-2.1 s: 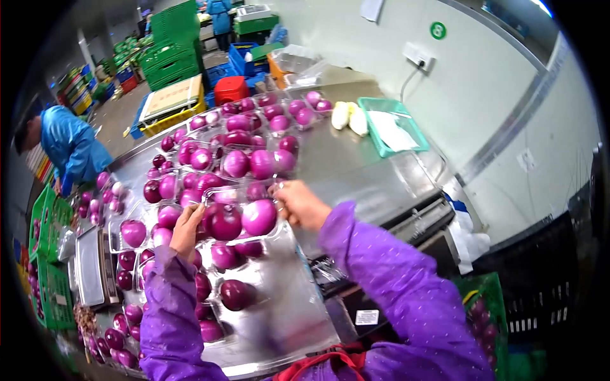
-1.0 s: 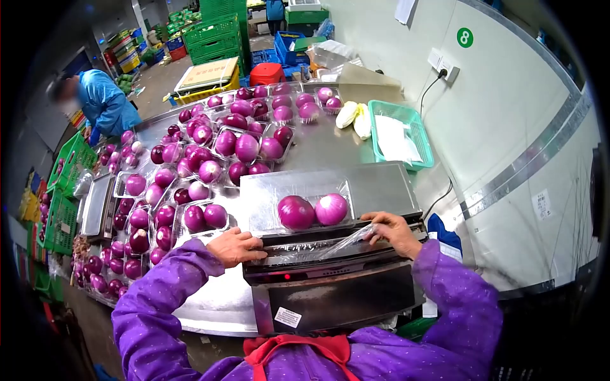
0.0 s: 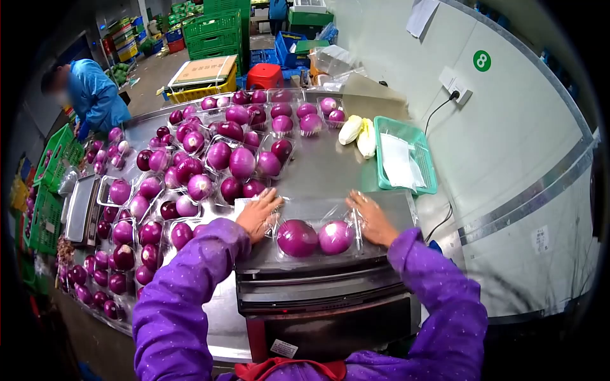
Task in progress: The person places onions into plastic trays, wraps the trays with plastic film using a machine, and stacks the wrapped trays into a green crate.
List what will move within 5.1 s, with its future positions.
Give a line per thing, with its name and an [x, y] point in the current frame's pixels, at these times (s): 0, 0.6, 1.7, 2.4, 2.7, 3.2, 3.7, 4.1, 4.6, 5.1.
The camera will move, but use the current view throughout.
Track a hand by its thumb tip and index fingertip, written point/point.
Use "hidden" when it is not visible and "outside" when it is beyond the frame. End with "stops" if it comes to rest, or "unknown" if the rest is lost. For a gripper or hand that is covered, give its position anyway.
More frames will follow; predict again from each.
clear plastic tray with two red onions: [316, 237] [321, 355] [304, 357] outside outside outside outside outside outside outside
clear plastic wrapping film: [316, 227] [323, 344] [318, 351] [315, 290] stops
left hand: [274, 219]/[280, 199] [268, 335]/[279, 350] [286, 332]/[283, 332] outside outside outside outside outside outside outside
right hand: [356, 218]/[349, 199] [374, 328]/[357, 339] [338, 352]/[332, 353] outside outside outside outside [404, 379]/[403, 377] outside outside

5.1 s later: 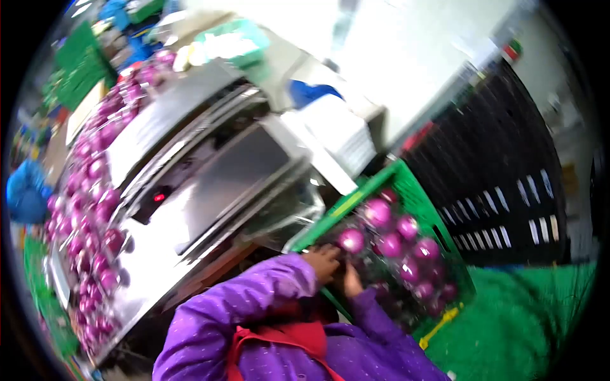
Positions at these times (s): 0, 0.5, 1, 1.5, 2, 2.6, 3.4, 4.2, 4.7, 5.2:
clear plastic tray with two red onions: [90, 235] [90, 235] [90, 235] [90, 230] [148, 133] [162, 130] [162, 130] [200, 211] [194, 222] [200, 236]
clear plastic wrapping film: [156, 160] [156, 160] [156, 160] [156, 160] [156, 160] [157, 155] [148, 118] [170, 188] [175, 196] [175, 215]
left hand: [332, 279]/[339, 263] [228, 273]/[231, 258] [93, 273]/[99, 266] [85, 253]/[91, 254] [107, 154]/[113, 150] [121, 192]/[129, 183] [119, 137]/[120, 119] [136, 212]/[166, 226] [137, 236]/[157, 233] [136, 236]/[140, 246]
right hand: [350, 257]/[332, 256] [344, 239]/[344, 232] [82, 211]/[86, 210] [84, 210]/[86, 209] [155, 117]/[156, 118] [192, 115]/[184, 118] [169, 80]/[153, 80] [209, 148]/[207, 176] [218, 177]/[218, 185] [244, 201]/[246, 215]

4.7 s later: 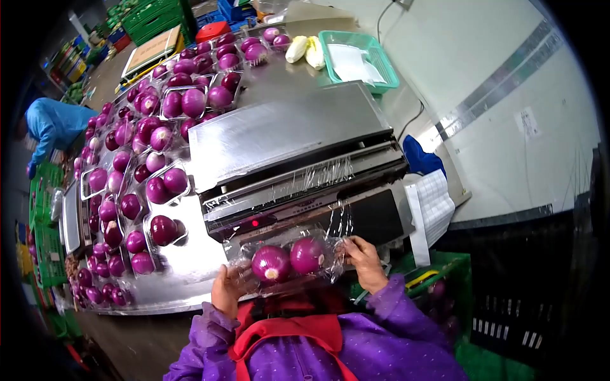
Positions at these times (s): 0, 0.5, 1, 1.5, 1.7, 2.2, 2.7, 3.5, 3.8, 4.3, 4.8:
clear plastic tray with two red onions: [289, 260] [292, 277] [290, 282] [259, 361] [258, 366] [300, 344] [416, 352] [401, 326] [405, 324] hidden hidden
clear plastic wrapping film: [295, 246] [293, 263] [292, 263] [283, 195] stops
left hand: [223, 265]/[248, 267] [218, 262]/[220, 274] [258, 266]/[252, 271] [229, 349]/[252, 349] [241, 353]/[268, 347] [305, 349]/[319, 338] [390, 328]/[414, 321] [400, 316]/[411, 310] [391, 343]/[409, 331] [123, 200]/[125, 192] [146, 107]/[147, 106]
right hand: [349, 241]/[342, 246] [367, 273]/[364, 286] [305, 286]/[302, 284] [264, 328]/[264, 321] [292, 346]/[284, 327] [344, 355]/[336, 343] [444, 358]/[443, 350] [413, 325]/[425, 319] [421, 324]/[431, 318] [186, 221]/[180, 223] [199, 80]/[206, 90]

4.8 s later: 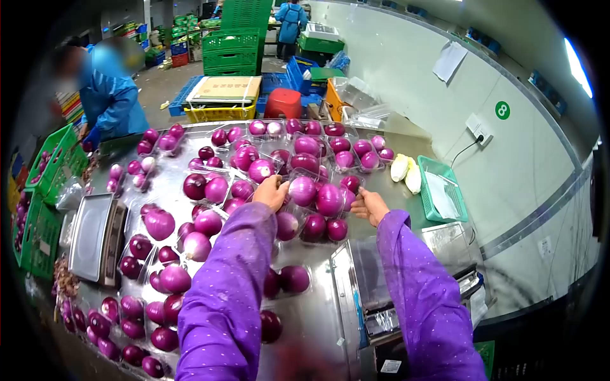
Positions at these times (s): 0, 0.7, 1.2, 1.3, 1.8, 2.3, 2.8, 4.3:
clear plastic tray with two large red onions: [316, 195] [342, 194] [416, 267] [420, 269] [421, 266] [422, 267] [422, 267] [414, 357]
clear plastic wrapping film: [384, 320] [384, 320] [384, 320] [384, 320] [384, 320] [403, 301] [419, 243] [425, 345]
left hand: [285, 184]/[278, 178] [330, 195]/[310, 185] [419, 293]/[393, 265] [426, 298]/[398, 271] [413, 278]/[392, 265] [390, 319]/[398, 316] [399, 235]/[420, 222] [384, 360]/[383, 367]
right hand: [359, 187]/[354, 196] [371, 189]/[373, 204] [452, 259]/[442, 265] [455, 260]/[445, 264] [470, 273]/[466, 266] [463, 280]/[461, 279] [469, 219]/[465, 211] [448, 339]/[442, 343]

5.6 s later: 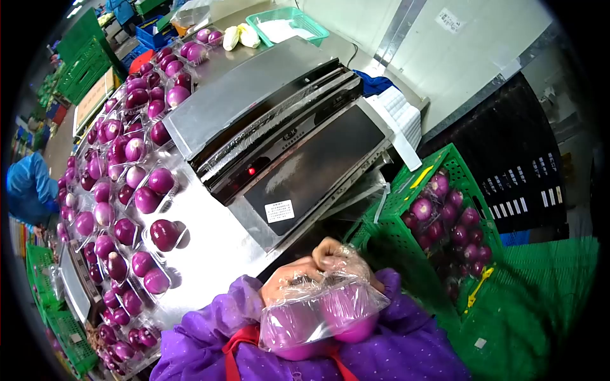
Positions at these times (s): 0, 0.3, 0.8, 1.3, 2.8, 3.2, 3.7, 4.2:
clear plastic tray with two large red onions: [319, 319] [325, 340] [393, 334] [454, 289] [440, 261] [440, 261] hidden hidden
left hand: [314, 290]/[321, 281] [333, 308]/[344, 299] [412, 302]/[416, 302] [454, 263]/[457, 257] [440, 242]/[450, 232] [416, 235]/[419, 220] [167, 256]/[156, 258] [165, 240]/[156, 238]
right hand: [326, 262]/[319, 260] [297, 313]/[270, 280] [460, 333]/[418, 296] [494, 281]/[477, 269] [473, 257]/[472, 254] [470, 216]/[462, 217] [186, 219]/[192, 223] [197, 219]/[201, 219]

